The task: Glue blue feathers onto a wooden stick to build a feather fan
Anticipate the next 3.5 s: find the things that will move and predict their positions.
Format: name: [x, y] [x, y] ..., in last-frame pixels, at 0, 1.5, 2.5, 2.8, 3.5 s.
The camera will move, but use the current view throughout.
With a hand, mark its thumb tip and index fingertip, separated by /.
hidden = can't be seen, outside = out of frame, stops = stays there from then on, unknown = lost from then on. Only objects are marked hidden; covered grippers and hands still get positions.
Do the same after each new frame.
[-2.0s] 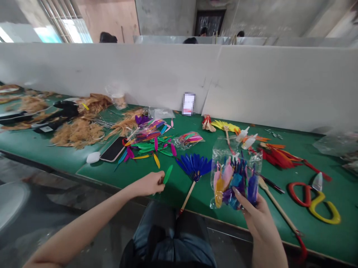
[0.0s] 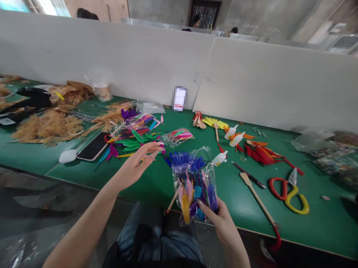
clear plastic bag of multicolored feathers: [194, 188] [179, 203] [183, 207] [181, 211] [176, 210]
left hand: [154, 155]/[161, 145] [168, 170]/[175, 167] [178, 175]/[181, 176] [177, 181]/[182, 178] [177, 180]/[173, 186]
right hand: [198, 201]/[196, 197] [184, 205]/[182, 202] [195, 195]/[199, 212] [192, 196]/[198, 213] [183, 195]/[191, 213]

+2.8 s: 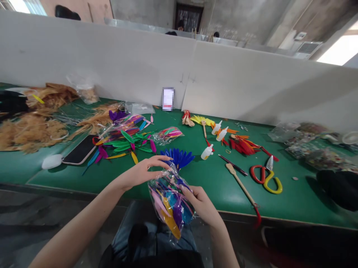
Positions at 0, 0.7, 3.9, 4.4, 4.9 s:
blue feather: hidden hidden [233, 204] [197, 167] [198, 165]
left hand: [166, 174]/[172, 172] [166, 173]/[163, 180] unknown
right hand: [181, 186]/[188, 201] [173, 187]/[181, 202] [227, 202]/[208, 215] [192, 164]/[187, 169] [191, 162]/[189, 166]

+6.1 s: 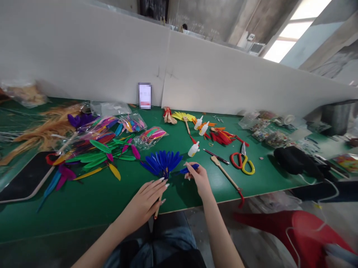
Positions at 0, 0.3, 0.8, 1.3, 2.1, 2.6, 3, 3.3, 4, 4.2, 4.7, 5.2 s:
blue feather: [189, 169] [186, 169] [183, 168] [182, 168] [180, 168] [180, 167] [179, 167] stops
left hand: [160, 201]/[169, 187] [154, 191]/[161, 179] [156, 191]/[159, 172] [166, 198]/[168, 175] [168, 204]/[170, 178] stops
right hand: [187, 164]/[186, 166] [182, 165]/[184, 165] [179, 164]/[183, 158] [177, 165]/[183, 155] [176, 164]/[183, 155] [179, 162]/[184, 154] [187, 161]/[189, 156] [188, 161]/[190, 157] [182, 156]/[182, 161] [182, 157]/[181, 161] [181, 155]/[180, 160] [180, 154]/[179, 159]

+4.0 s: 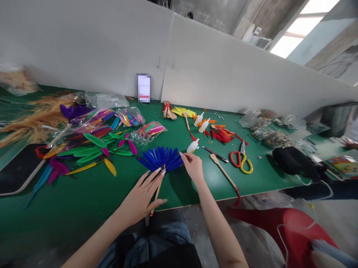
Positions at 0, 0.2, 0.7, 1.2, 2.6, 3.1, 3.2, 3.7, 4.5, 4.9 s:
right hand: [181, 153]/[180, 158] [181, 154]/[179, 158] [180, 152]/[178, 157] [179, 151]/[178, 156] [195, 167]/[196, 158] [184, 163]/[183, 165] [182, 160]/[181, 164] stops

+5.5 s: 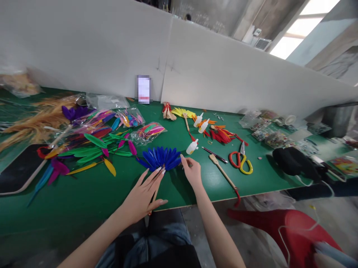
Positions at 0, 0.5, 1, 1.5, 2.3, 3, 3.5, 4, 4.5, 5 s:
left hand: [165, 201]/[167, 174] [162, 197]/[163, 171] [124, 174]/[150, 157] [139, 180]/[162, 167] [142, 155]/[170, 156] [136, 189]/[163, 173] [145, 199]/[160, 173] [147, 193]/[168, 171] [141, 188]/[160, 167] [140, 205]/[158, 175]
right hand: [182, 156]/[180, 165] [197, 155]/[185, 163] [200, 156]/[189, 164] [196, 157]/[191, 161] [181, 171]/[176, 162] [173, 176]/[168, 173] [170, 171]/[164, 170] [175, 170]/[170, 169] [174, 171]/[169, 170] [170, 173]/[164, 170]

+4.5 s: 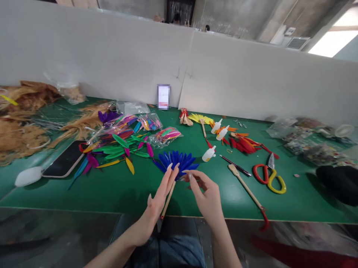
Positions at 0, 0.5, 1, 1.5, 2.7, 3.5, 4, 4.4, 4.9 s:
left hand: [157, 187]/[176, 169] [155, 202]/[173, 177] [145, 208]/[167, 178] [150, 218]/[167, 180] [150, 222]/[166, 179] [133, 207]/[164, 176] [150, 222]/[169, 182] [137, 206]/[162, 174] [137, 206]/[160, 178]
right hand: [190, 175]/[184, 173] [185, 176]/[179, 172] [180, 179]/[171, 173] [177, 178]/[168, 172] [182, 172]/[178, 167] [177, 179]/[171, 173] [178, 177]/[172, 172] [180, 174]/[174, 169] [177, 176]/[170, 171]

